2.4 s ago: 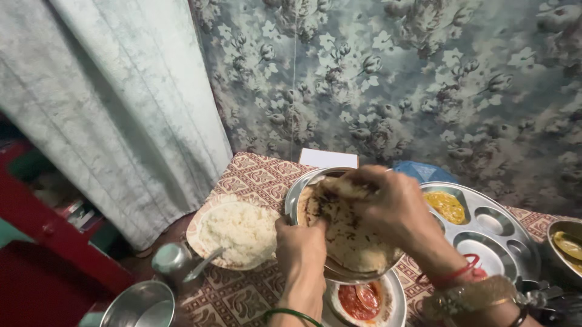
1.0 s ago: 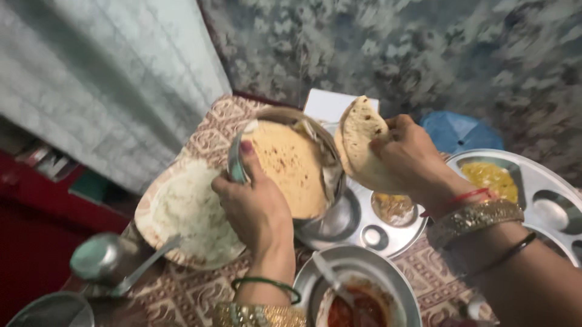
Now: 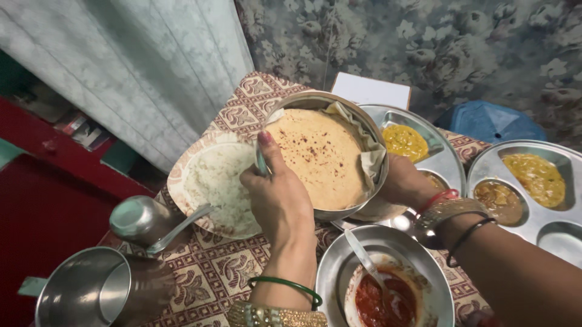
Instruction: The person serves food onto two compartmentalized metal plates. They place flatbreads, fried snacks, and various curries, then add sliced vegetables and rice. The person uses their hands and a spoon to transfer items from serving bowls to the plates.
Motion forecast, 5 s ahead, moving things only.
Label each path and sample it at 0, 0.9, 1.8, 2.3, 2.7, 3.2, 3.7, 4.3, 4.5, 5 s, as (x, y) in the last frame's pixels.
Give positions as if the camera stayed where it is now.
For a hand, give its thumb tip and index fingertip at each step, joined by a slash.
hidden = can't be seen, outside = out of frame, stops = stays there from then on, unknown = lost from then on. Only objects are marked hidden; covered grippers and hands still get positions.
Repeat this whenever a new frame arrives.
round steel flatbread container: (322, 154) (456, 219) (479, 240) (476, 239) (462, 205) (501, 223) (542, 220) (497, 210) (486, 208) (487, 209)
folded flatbread: (377, 209) (351, 190) stops
folded flatbread: (316, 159) (451, 229) (490, 238) (501, 235) (462, 192) (514, 239) outside outside (575, 238) (545, 266)
left hand: (264, 138)/(271, 172) (417, 143)/(383, 168) (445, 156)/(404, 191) (440, 154)/(399, 175) (405, 140)/(398, 183) (479, 158)/(429, 176) (536, 163)/(466, 178) (503, 164)/(439, 180) (493, 164)/(434, 184) (486, 162)/(438, 185)
right hand: (363, 172)/(359, 171) (445, 180)/(458, 146) (512, 208)/(499, 167) (509, 213)/(515, 166) (481, 256)/(486, 228) (509, 235)/(503, 200) outside outside (580, 228)/(571, 223) (543, 250)/(549, 241)

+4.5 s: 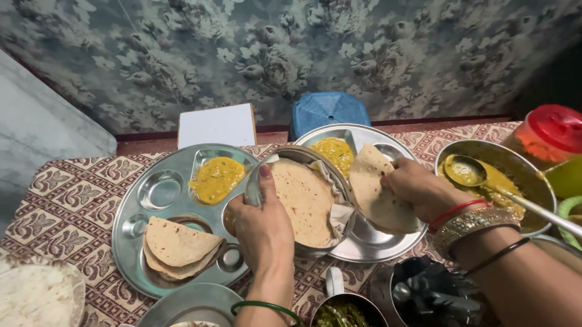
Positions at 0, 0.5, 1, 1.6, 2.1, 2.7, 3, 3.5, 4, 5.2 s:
round steel flatbread container: (300, 200) (305, 198) (309, 195) (343, 239) outside outside outside outside stops
folded flatbread: (380, 191) (380, 219) (384, 219) (381, 217) stops
left hand: (265, 167)/(245, 199) (264, 166)/(253, 195) (261, 165)/(253, 196) (245, 224)/(248, 236) outside outside outside outside outside outside
right hand: (382, 179)/(380, 175) (375, 205)/(380, 193) (374, 196)/(372, 195) (402, 202)/(396, 199) outside outside outside outside outside outside

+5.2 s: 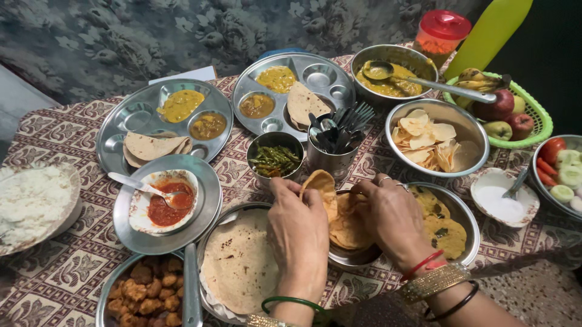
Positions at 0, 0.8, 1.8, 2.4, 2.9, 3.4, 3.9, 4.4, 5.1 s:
pair of fried puris: (332, 200) (343, 186) (292, 85) (299, 79) (307, 112) (307, 104) stops
left hand: (305, 193)/(299, 195) (312, 188)/(298, 194) (268, 78)/(252, 82) (273, 77)/(265, 76) (290, 107)/(294, 110) (290, 84)/(290, 88) (330, 129)/(339, 135) (330, 201)/(331, 187) (350, 207)/(340, 189)
right hand: (365, 206)/(359, 190) (363, 177)/(369, 161) (310, 65)/(307, 70) (311, 66)/(319, 60) (322, 111)/(316, 112) (333, 84)/(321, 84) (359, 109)/(356, 110) (368, 189)/(354, 184) (365, 205)/(361, 194)

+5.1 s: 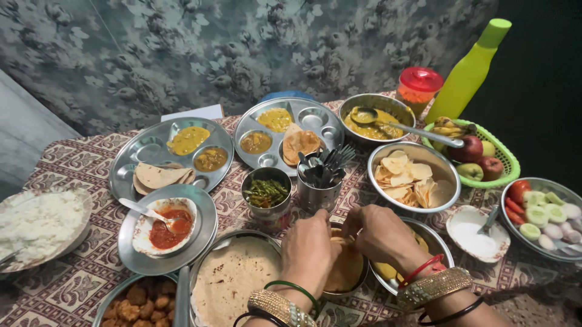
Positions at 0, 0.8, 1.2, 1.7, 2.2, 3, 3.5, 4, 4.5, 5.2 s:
round fried puri: (344, 259) (306, 156) (218, 130) (186, 162) (182, 177) (152, 172) (141, 175) stops
small white bowl of red chutney: (165, 227) (165, 227) (165, 227) (165, 227) (165, 227) (165, 227) (182, 229) (176, 218) (163, 189) (152, 174)
small steel spoon: (148, 213) (148, 213) (148, 213) (148, 213) (148, 213) (148, 213) (141, 208) (154, 193) (140, 163) (147, 163)
left hand: (337, 246)/(328, 228) (274, 136)/(254, 131) (176, 120)/(161, 120) (141, 157)/(139, 151) (140, 164)/(147, 166) (126, 176)/(129, 169) (136, 217)/(133, 217) (146, 219)/(143, 219) (135, 199)/(132, 200) (133, 182)/(128, 187)
right hand: (352, 244)/(349, 233) (313, 153)/(312, 146) (222, 118)/(234, 108) (188, 148)/(188, 146) (193, 173)/(188, 168) (159, 173)/(171, 171) (149, 215)/(158, 204) (150, 175)/(161, 167) (153, 150)/(157, 146) (166, 152)/(167, 149)

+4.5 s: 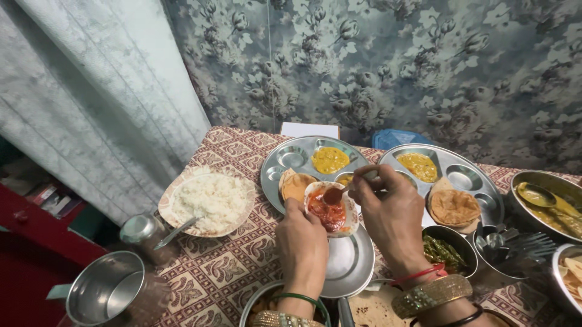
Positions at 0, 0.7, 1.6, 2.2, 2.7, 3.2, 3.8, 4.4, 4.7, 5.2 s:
small white bowl of red chutney: (330, 209) (327, 192) (327, 191) (325, 188) (323, 189) (304, 184) (316, 194) (320, 204) (321, 203) (348, 196)
small steel spoon: (347, 188) (338, 185) (344, 189) (347, 196) (357, 186) (365, 194) (363, 199) (360, 179) (355, 185) (375, 188)
left hand: (309, 212)/(302, 210) (314, 196)/(305, 198) (314, 199)/(304, 200) (311, 194)/(296, 193) (310, 193)/(297, 197) (294, 191)/(283, 195) (300, 196)/(291, 198) (304, 206)/(292, 208) (305, 208)/(294, 208) (332, 199)/(318, 195)
right hand: (357, 177)/(357, 173) (354, 178)/(351, 175) (360, 181)/(358, 182) (374, 196)/(371, 198) (387, 193)/(383, 193) (386, 195)/(387, 196) (374, 197)/(374, 197) (383, 173)/(384, 172) (372, 179)/(372, 177) (389, 179)/(391, 178)

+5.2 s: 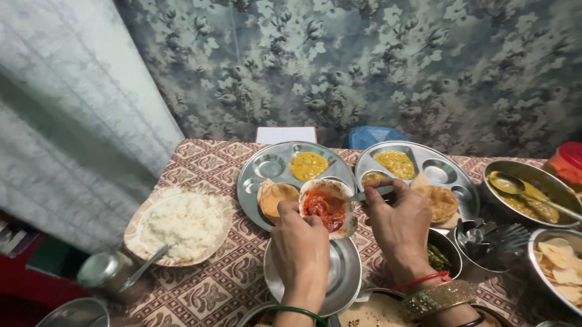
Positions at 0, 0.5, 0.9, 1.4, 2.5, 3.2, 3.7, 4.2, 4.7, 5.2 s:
small white bowl of red chutney: (327, 208) (355, 192) (383, 182) (396, 182) (375, 182) (373, 185) (375, 185) (384, 185) (422, 230) (336, 272)
small steel spoon: (355, 198) (376, 189) (402, 183) (434, 180) (423, 187) (415, 193) (424, 175) (407, 187) (445, 226) (445, 226)
left hand: (311, 214)/(296, 210) (342, 196)/(326, 184) (368, 184)/(357, 181) (383, 181)/(370, 172) (364, 182)/(350, 180) (362, 185)/(350, 180) (362, 187)/(349, 181) (364, 187)/(350, 181) (394, 237)/(373, 225) (304, 291)/(290, 275)
right hand: (368, 188)/(370, 186) (402, 187)/(398, 186) (439, 187)/(434, 184) (458, 178)/(459, 180) (444, 185)/(441, 185) (428, 197)/(429, 193) (449, 179)/(452, 179) (433, 184)/(435, 183) (466, 232)/(459, 225) (377, 269)/(372, 255)

